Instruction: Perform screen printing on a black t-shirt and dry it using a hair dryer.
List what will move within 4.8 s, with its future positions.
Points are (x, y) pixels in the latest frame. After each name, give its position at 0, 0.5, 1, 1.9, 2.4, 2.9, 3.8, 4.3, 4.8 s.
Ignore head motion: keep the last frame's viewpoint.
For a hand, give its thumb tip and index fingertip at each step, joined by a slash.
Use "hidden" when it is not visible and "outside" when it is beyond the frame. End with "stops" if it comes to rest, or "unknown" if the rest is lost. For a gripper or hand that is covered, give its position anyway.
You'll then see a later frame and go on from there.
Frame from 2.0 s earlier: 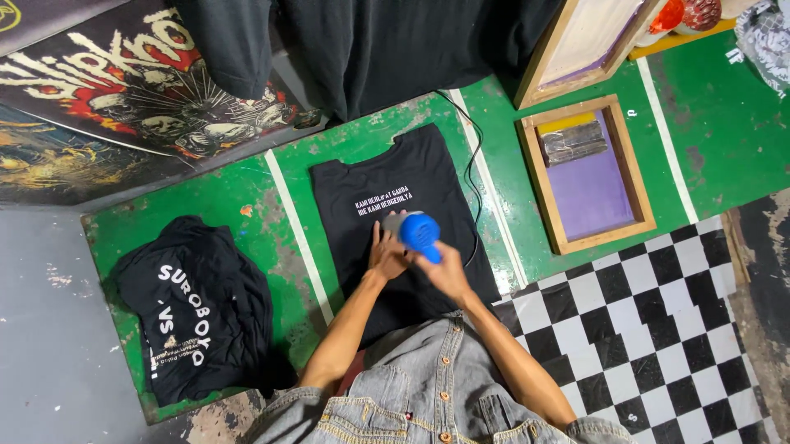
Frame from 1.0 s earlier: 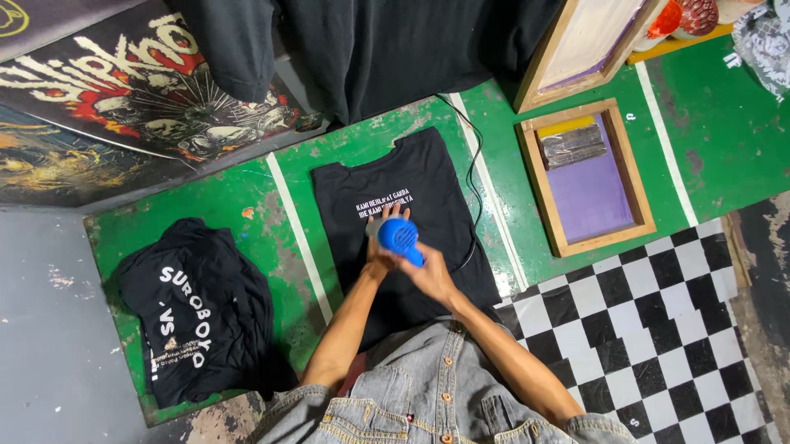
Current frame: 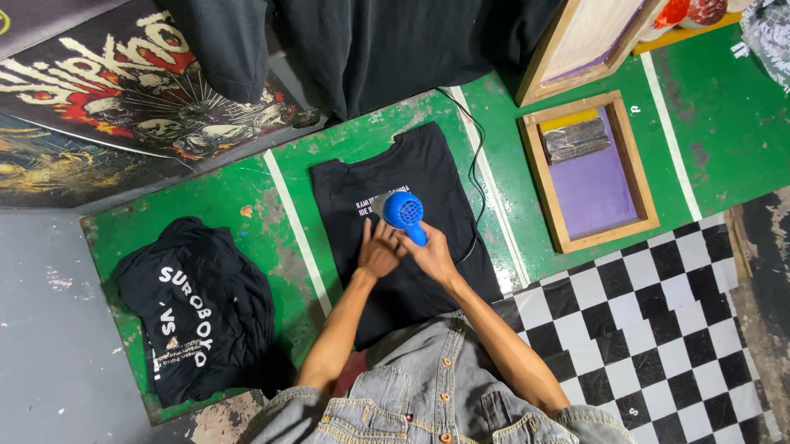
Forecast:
blue hair dryer: (404, 213) (447, 242) (414, 228) (423, 230) (458, 237) (400, 204) (395, 196) (440, 240) (411, 227)
left hand: (407, 244)/(401, 226) (391, 226)/(382, 200) (400, 230)/(385, 204) (401, 226)/(391, 201) (386, 221)/(368, 200) (410, 235)/(400, 216) (402, 231)/(389, 208) (398, 227)/(382, 203) (397, 238)/(389, 200)
right hand: (394, 235)/(403, 239) (433, 263)/(438, 266) (407, 255)/(410, 248) (411, 255)/(416, 253) (442, 255)/(453, 265) (398, 235)/(407, 240) (394, 236)/(402, 238) (426, 264)/(432, 268) (398, 254)/(405, 255)

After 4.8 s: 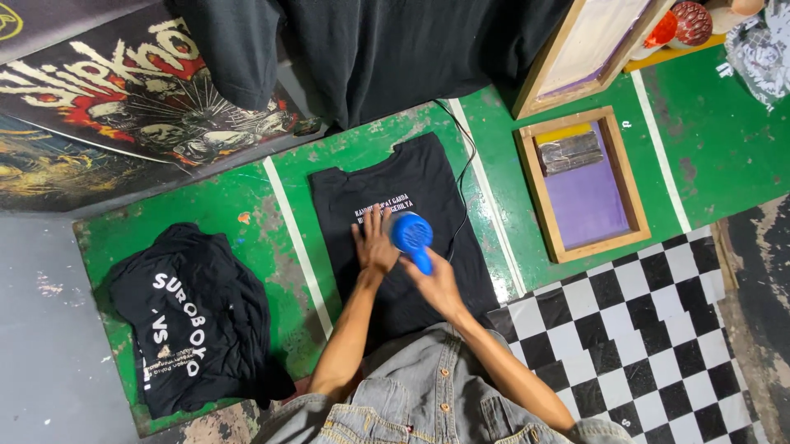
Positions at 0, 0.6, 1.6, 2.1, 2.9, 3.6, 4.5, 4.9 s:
blue hair dryer: (411, 234) (403, 225) (415, 210) (451, 242) (413, 215) (414, 180) (419, 204) (420, 221)
left hand: (395, 245)/(387, 207) (406, 232)/(395, 209) (412, 232)/(403, 211) (379, 227)/(363, 205) (405, 232)/(399, 208) (420, 223)/(412, 198) (413, 234)/(398, 211) (400, 238)/(387, 215)
right hand: (398, 262)/(405, 262) (396, 250)/(404, 250) (406, 235)/(412, 238) (436, 263)/(444, 269) (406, 243)/(412, 241) (409, 208)/(416, 211) (408, 227)/(418, 234) (407, 241)/(416, 249)

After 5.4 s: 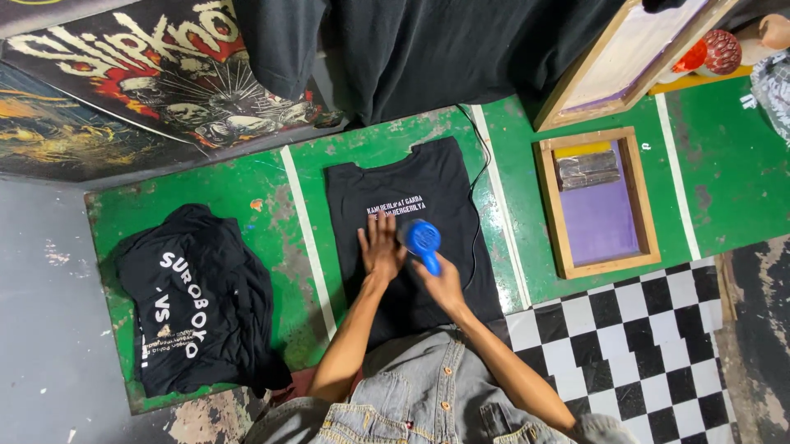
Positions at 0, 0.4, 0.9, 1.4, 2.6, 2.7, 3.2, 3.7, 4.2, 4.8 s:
blue hair dryer: (421, 239) (417, 217) (451, 256) (411, 206) (433, 218) (454, 248) (406, 221) (447, 217) (446, 220) (451, 247)
left hand: (406, 240)/(392, 218) (410, 242)/(403, 219) (393, 235)/(374, 212) (424, 230)/(413, 204) (409, 239)/(396, 212) (396, 241)/(379, 216) (419, 240)/(408, 208) (406, 236)/(390, 213) (410, 233)/(391, 210) (398, 232)/(382, 209)
right hand: (413, 262)/(421, 267) (405, 241)/(413, 245) (437, 276)/(445, 283) (399, 235)/(406, 235) (419, 239)/(426, 246) (439, 268)/(448, 277) (399, 249)/(405, 248) (428, 239)/(436, 249) (429, 240)/(438, 250) (435, 267)/(443, 277)

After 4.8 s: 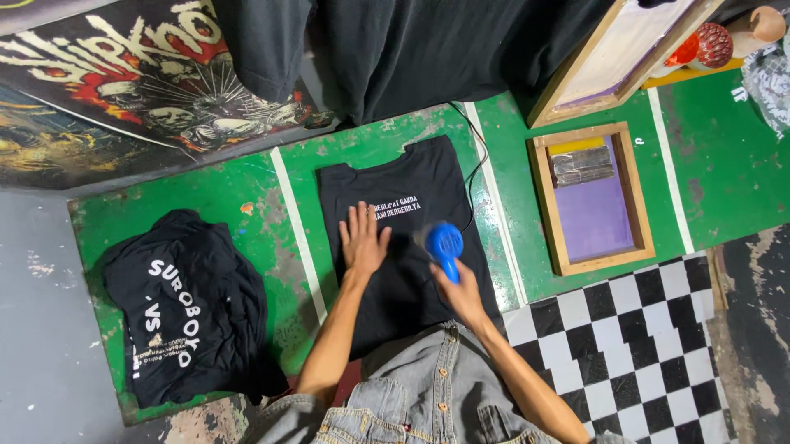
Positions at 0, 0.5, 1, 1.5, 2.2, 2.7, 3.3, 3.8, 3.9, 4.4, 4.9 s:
blue hair dryer: (443, 244) (409, 213) (425, 221) (477, 261) (423, 225) (458, 226) (432, 228) (463, 217) (413, 221) (414, 227) (455, 212)
left hand: (390, 229)/(372, 206) (419, 232)/(404, 203) (407, 230)/(396, 214) (385, 250)/(370, 224) (396, 214)/(386, 192) (404, 236)/(385, 211) (405, 242)/(386, 216) (400, 234)/(380, 211) (398, 219)/(378, 195) (411, 242)/(388, 214) (404, 232)/(384, 209)
right hand: (427, 265)/(435, 274) (396, 236)/(403, 237) (409, 242)/(415, 247) (459, 278)/(464, 290) (414, 257)/(414, 251) (444, 252)/(444, 252) (422, 256)/(423, 252) (448, 241)/(450, 244) (404, 250)/(406, 247) (408, 256)/(410, 252) (444, 236)/(445, 238)

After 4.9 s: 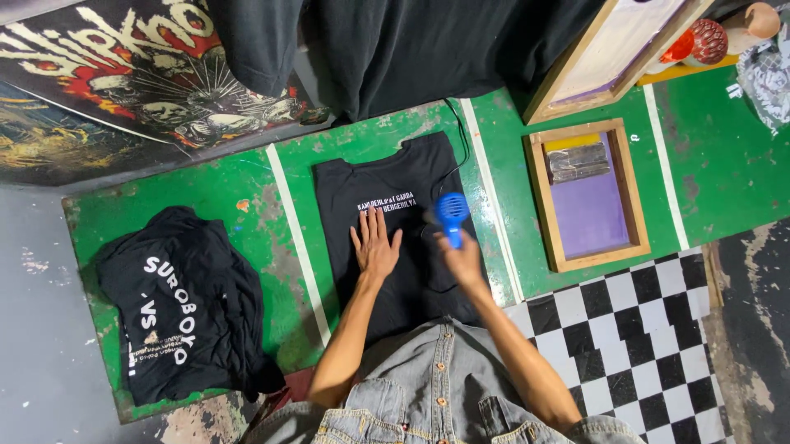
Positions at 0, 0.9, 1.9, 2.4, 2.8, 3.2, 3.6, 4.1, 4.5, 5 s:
blue hair dryer: (451, 212) (501, 216) (486, 222) (375, 231) (412, 220) (503, 219) (381, 227) (472, 217) (455, 210) (392, 223)
left hand: (400, 233)/(379, 210) (408, 257)/(389, 234) (405, 264)/(388, 239) (396, 214)/(382, 192) (387, 244)/(378, 232) (401, 259)/(384, 234) (396, 205)/(381, 184) (418, 256)/(399, 231) (412, 231)/(393, 207) (411, 222)/(396, 198)
right hand: (439, 236)/(441, 238) (482, 236)/(484, 242) (469, 245)/(472, 249) (374, 262)/(376, 259) (407, 250)/(409, 246) (487, 238)/(489, 244) (377, 251)/(384, 255) (456, 239)/(460, 244) (441, 234)/(444, 239) (392, 253)/(392, 249)

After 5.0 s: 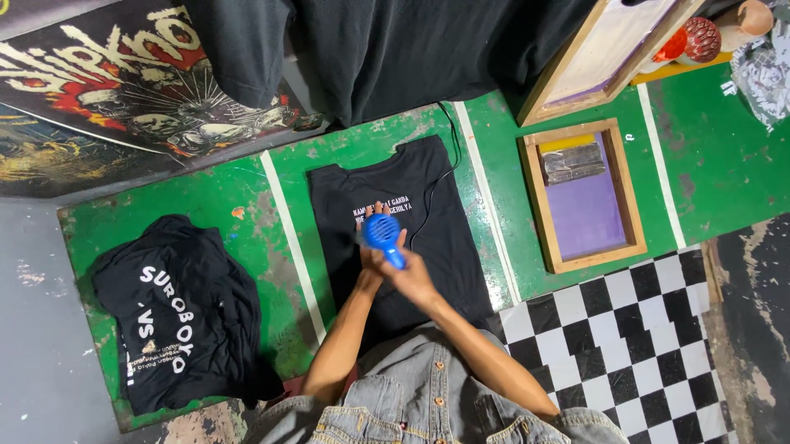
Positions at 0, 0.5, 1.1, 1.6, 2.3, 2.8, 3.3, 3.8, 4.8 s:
blue hair dryer: (381, 233) (482, 226) (353, 246) (469, 234) (387, 234) (487, 219) (372, 248) (488, 222) (436, 225)
left hand: (402, 231)/(386, 207) (404, 258)/(386, 233) (401, 217)/(379, 192) (410, 256)/(389, 231) (409, 229)/(390, 204) (407, 266)/(389, 239) (412, 219)/(392, 196) (416, 266)/(398, 240) (405, 262)/(392, 236)
right hand: (382, 264)/(382, 259) (468, 247)/(472, 254) (353, 273)/(361, 274) (452, 259)/(458, 267) (385, 261)/(390, 261) (472, 240)/(475, 249) (369, 273)/(375, 276) (470, 241)/(473, 249) (428, 254)/(428, 251)

